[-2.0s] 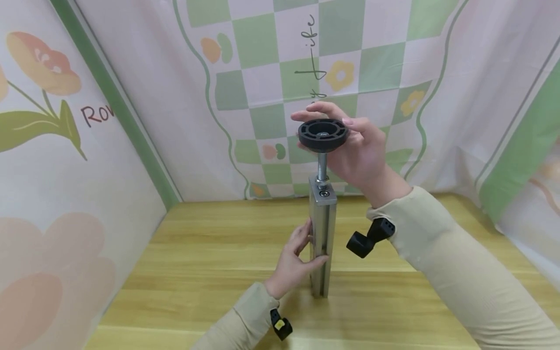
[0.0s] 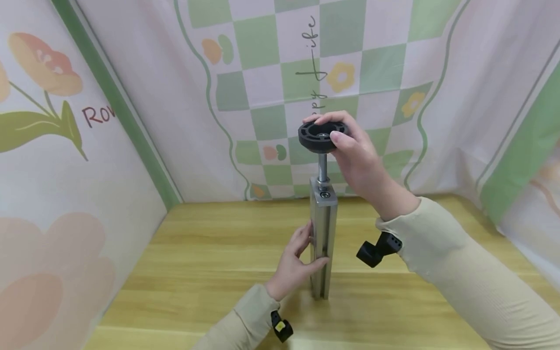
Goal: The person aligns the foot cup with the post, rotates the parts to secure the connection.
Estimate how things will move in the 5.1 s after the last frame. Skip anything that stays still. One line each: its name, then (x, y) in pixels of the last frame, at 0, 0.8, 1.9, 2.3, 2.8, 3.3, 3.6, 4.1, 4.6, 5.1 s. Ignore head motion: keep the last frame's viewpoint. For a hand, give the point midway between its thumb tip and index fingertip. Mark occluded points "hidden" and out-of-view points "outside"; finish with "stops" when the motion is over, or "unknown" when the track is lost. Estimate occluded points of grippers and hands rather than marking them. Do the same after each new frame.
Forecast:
right hand: (335, 129) (332, 133) (328, 132) (344, 120) (338, 118) (333, 127) (333, 127) (334, 130) stops

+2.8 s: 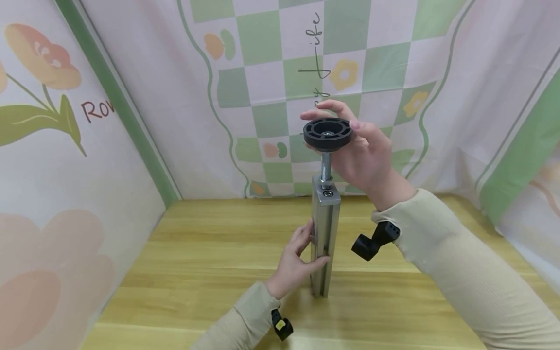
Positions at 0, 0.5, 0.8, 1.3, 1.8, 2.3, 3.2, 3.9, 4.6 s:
right hand: (343, 117) (338, 126) (339, 127) (339, 129) (339, 131) (337, 132) (342, 128) (346, 119) (345, 126)

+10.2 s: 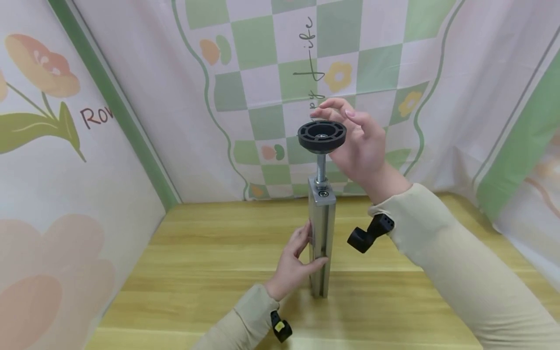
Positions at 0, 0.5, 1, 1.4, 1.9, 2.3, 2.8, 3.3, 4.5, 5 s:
right hand: (343, 109) (335, 120) (335, 126) (335, 129) (335, 131) (333, 130) (328, 132) (325, 132) (340, 123) (339, 125)

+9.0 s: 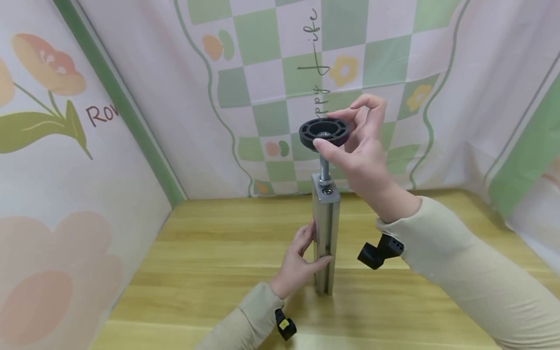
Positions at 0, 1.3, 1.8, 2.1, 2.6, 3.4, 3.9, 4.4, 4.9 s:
right hand: (346, 127) (341, 117) (346, 121) (345, 122) (340, 129) (348, 115) (342, 117) (342, 121) (344, 123)

